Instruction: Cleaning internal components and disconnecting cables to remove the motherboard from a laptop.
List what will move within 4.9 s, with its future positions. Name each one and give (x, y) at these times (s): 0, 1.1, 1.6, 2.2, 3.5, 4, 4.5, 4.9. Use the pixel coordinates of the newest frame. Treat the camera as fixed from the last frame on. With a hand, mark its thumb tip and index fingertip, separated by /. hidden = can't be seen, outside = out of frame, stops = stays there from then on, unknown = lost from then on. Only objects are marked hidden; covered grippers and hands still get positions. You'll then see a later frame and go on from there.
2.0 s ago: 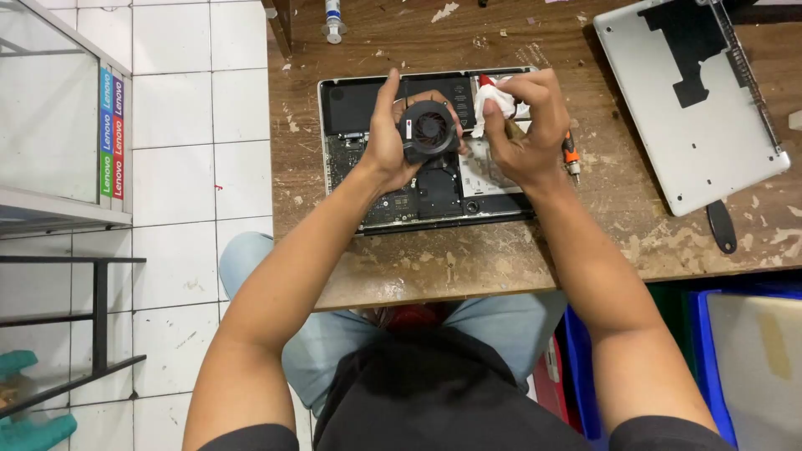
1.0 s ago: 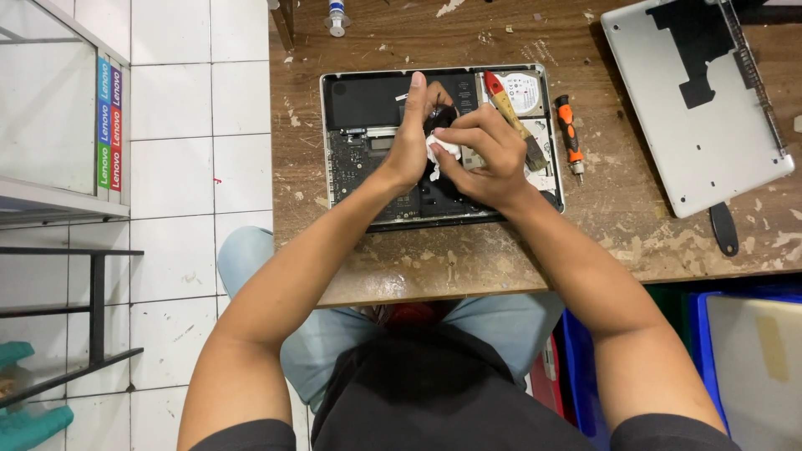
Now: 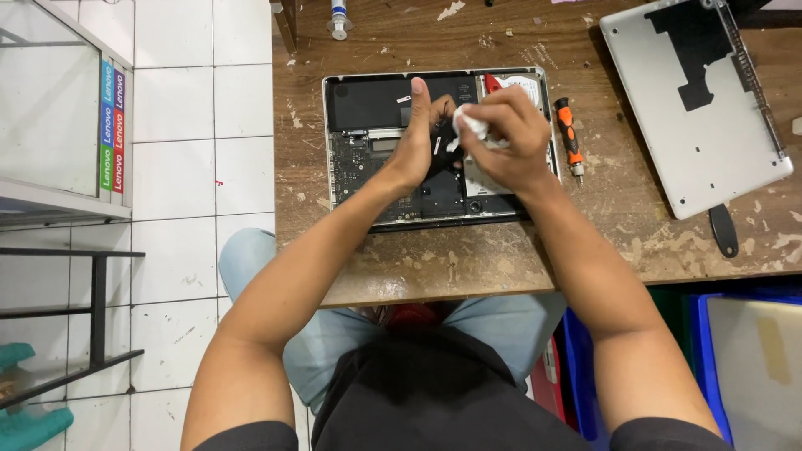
black laptop cooling fan: (442, 142) (433, 105) (437, 106) (403, 82) hidden (387, 95) stops
crumpled white tissue: (472, 123) (544, 114) (597, 75) (509, 119) (514, 118) (504, 133) (502, 130) (496, 134)
small paintbrush with red-tipped handle: (494, 86) (516, 102) (539, 92) (574, 76) stops
black ribbon cable: hidden (493, 125) (493, 125) (479, 129) (477, 120) (467, 135) stops
left hand: (419, 86)/(452, 132) (395, 87)/(421, 96) (403, 63)/(432, 84) (426, 71)/(420, 59) (437, 118)/(437, 95) (422, 134)/(449, 133) (421, 128)/(440, 132) (426, 121)/(440, 115)
right hand: (459, 117)/(470, 112) (522, 132)/(533, 122) (587, 71)/(592, 67) (479, 139)/(478, 112) (484, 124)/(485, 117) (476, 139)/(472, 128) (475, 136)/(471, 125) (472, 140)/(466, 129)

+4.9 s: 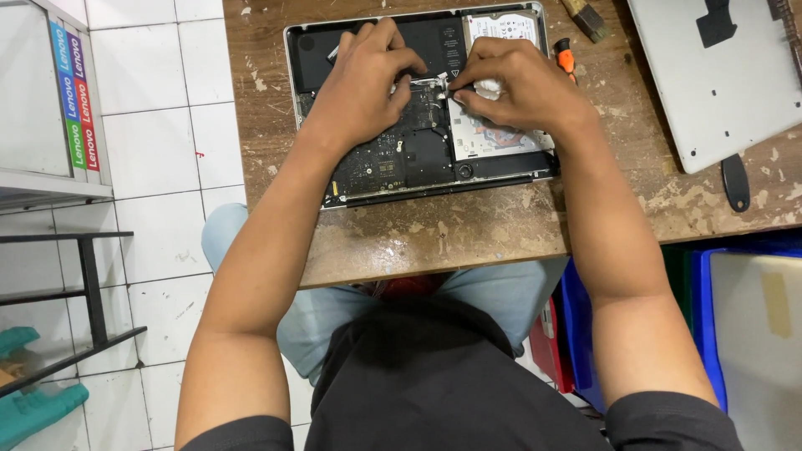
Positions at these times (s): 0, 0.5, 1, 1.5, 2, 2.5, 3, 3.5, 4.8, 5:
crumpled white tissue: (487, 88) (485, 88) (487, 85) (492, 74) (495, 72) (494, 72) (494, 75) (487, 86) (485, 91) (521, 64)
black ribbon cable: (449, 91) (445, 92) (445, 90) (451, 85) (454, 75) (455, 71) (450, 81) (439, 91) (448, 91) (465, 89)
left hand: (406, 77)/(422, 69) (416, 86)/(420, 70) (418, 89)/(423, 75) (441, 107)/(437, 84) (445, 88)/(443, 78) (444, 87)/(445, 65) (438, 83)/(438, 78) (423, 84)/(420, 72) (438, 95)/(431, 73) (436, 95)/(433, 73)
right hand: (460, 97)/(453, 84) (456, 97)/(450, 84) (456, 94)/(451, 82) (453, 99)/(454, 77) (461, 73)/(457, 71) (465, 72)/(459, 70) (453, 85)/(451, 76) (453, 97)/(445, 93) (459, 99)/(448, 83) (489, 78)/(480, 55)

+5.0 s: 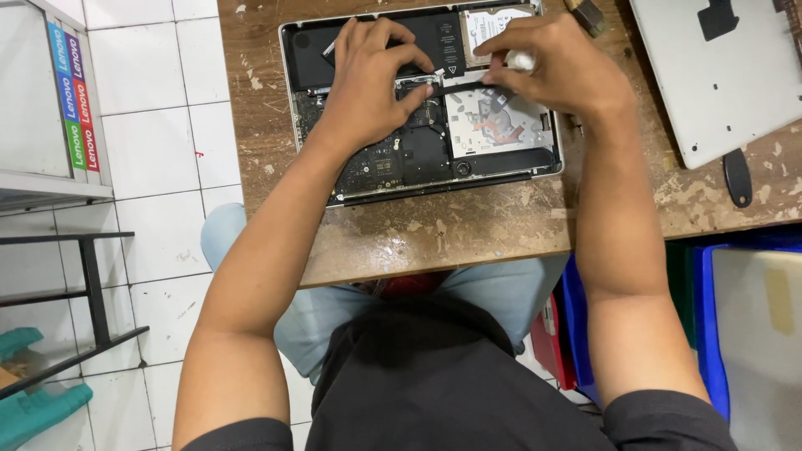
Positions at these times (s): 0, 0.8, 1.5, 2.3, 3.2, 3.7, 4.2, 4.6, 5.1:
black laptop cooling fan: (331, 49) (331, 49) (360, 44) (381, 27) (378, 31) (378, 40) (374, 58) (374, 46) (374, 46)
crumpled white tissue: (519, 60) (530, 53) (546, 18) outside outside (560, 20) hidden hidden hidden
black ribbon cable: (462, 86) (482, 50) (475, 71) (475, 71) (475, 71) (475, 71) hidden hidden hidden
left hand: (433, 92)/(429, 70) (436, 91)/(431, 83) (385, 62)/(365, 15) (389, 61)/(390, 13) (394, 52)/(399, 9) (401, 55)/(393, 24) (384, 125)/(370, 70) (374, 193)/(375, 105) (379, 186)/(372, 103)
right hand: (487, 75)/(477, 51) (499, 61)/(498, 59) outside (559, 18)/outside (577, 15)/outside (553, 43)/(573, 37) (428, 127)/(417, 78) (425, 122)/(415, 81) (425, 126)/(415, 73)

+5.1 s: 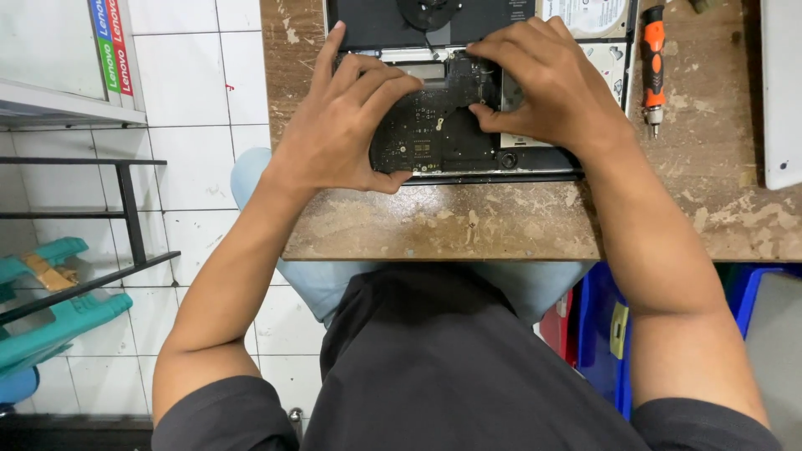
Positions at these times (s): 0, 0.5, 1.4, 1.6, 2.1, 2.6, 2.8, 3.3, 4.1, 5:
black laptop motherboard: (424, 120) (421, 119) (409, 118) (409, 118) (411, 117) (413, 115) (413, 115) (415, 117) (416, 120) (398, 123)
left hand: (413, 174)/(418, 82) (412, 174)/(414, 82) (355, 188)/(320, 113) (351, 184)/(330, 135) (346, 181)/(336, 146) (351, 178)/(329, 158) (358, 179)/(335, 168) (356, 178)/(343, 176) (365, 182)/(354, 187) (362, 182)/(351, 194)
right hand: (473, 107)/(471, 47) (474, 109)/(467, 48) (474, 109)/(473, 53) (474, 108)/(474, 58) (473, 109)/(475, 61) (470, 104)/(481, 64) (471, 108)/(482, 68) (472, 109)/(488, 66) (470, 108)/(480, 64) (422, 181)/(407, 82)

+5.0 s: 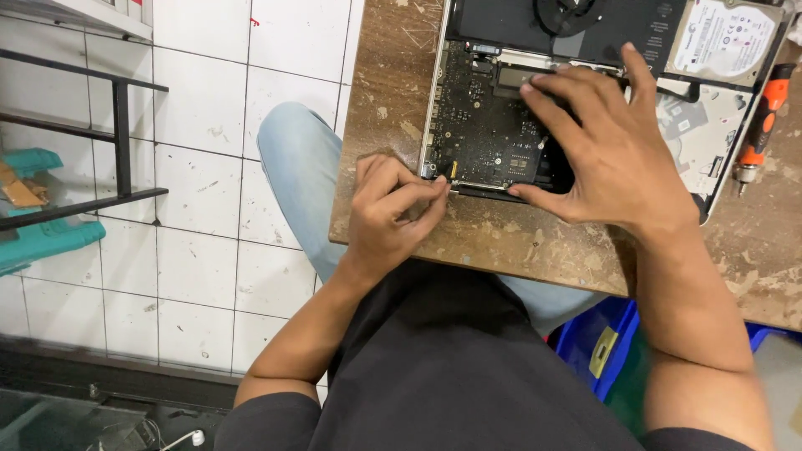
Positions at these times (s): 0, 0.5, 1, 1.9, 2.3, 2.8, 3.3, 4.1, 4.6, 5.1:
left hand: (449, 182)/(436, 193) (424, 189)/(427, 177) (418, 170)/(420, 146) (416, 168)/(428, 130) (415, 168)/(427, 128) (417, 170)/(428, 129) (423, 146)/(429, 107) (495, 66)/outside (475, 60)/outside (468, 72)/outside
right hand: (509, 193)/(527, 85) (501, 198)/(525, 102) (504, 200)/(538, 115) (507, 201)/(554, 125) (512, 198)/(555, 129) (508, 201)/(553, 130) (514, 203)/(547, 118) (518, 198)/(549, 129) stops

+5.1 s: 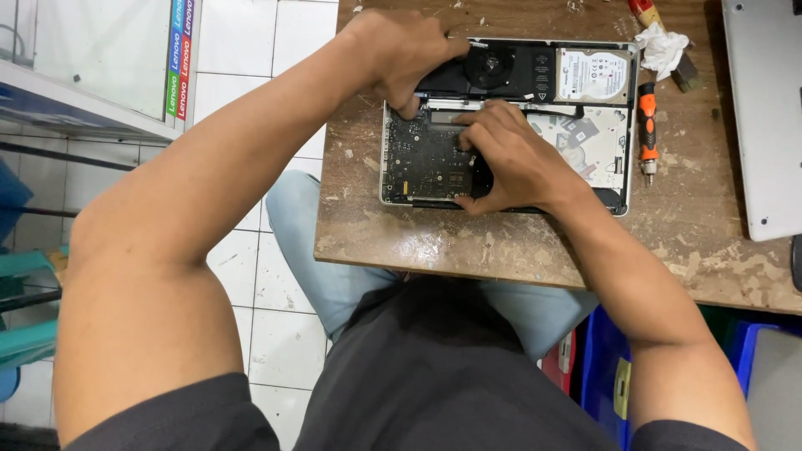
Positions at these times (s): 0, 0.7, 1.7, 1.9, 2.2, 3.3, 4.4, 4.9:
left hand: (406, 118)/(451, 54) (405, 112)/(448, 50) (410, 111)/(453, 54) (409, 110)/(453, 53) (412, 108)/(456, 53) (415, 107)/(450, 57) (419, 100)/(453, 54) (426, 83)/(443, 43)

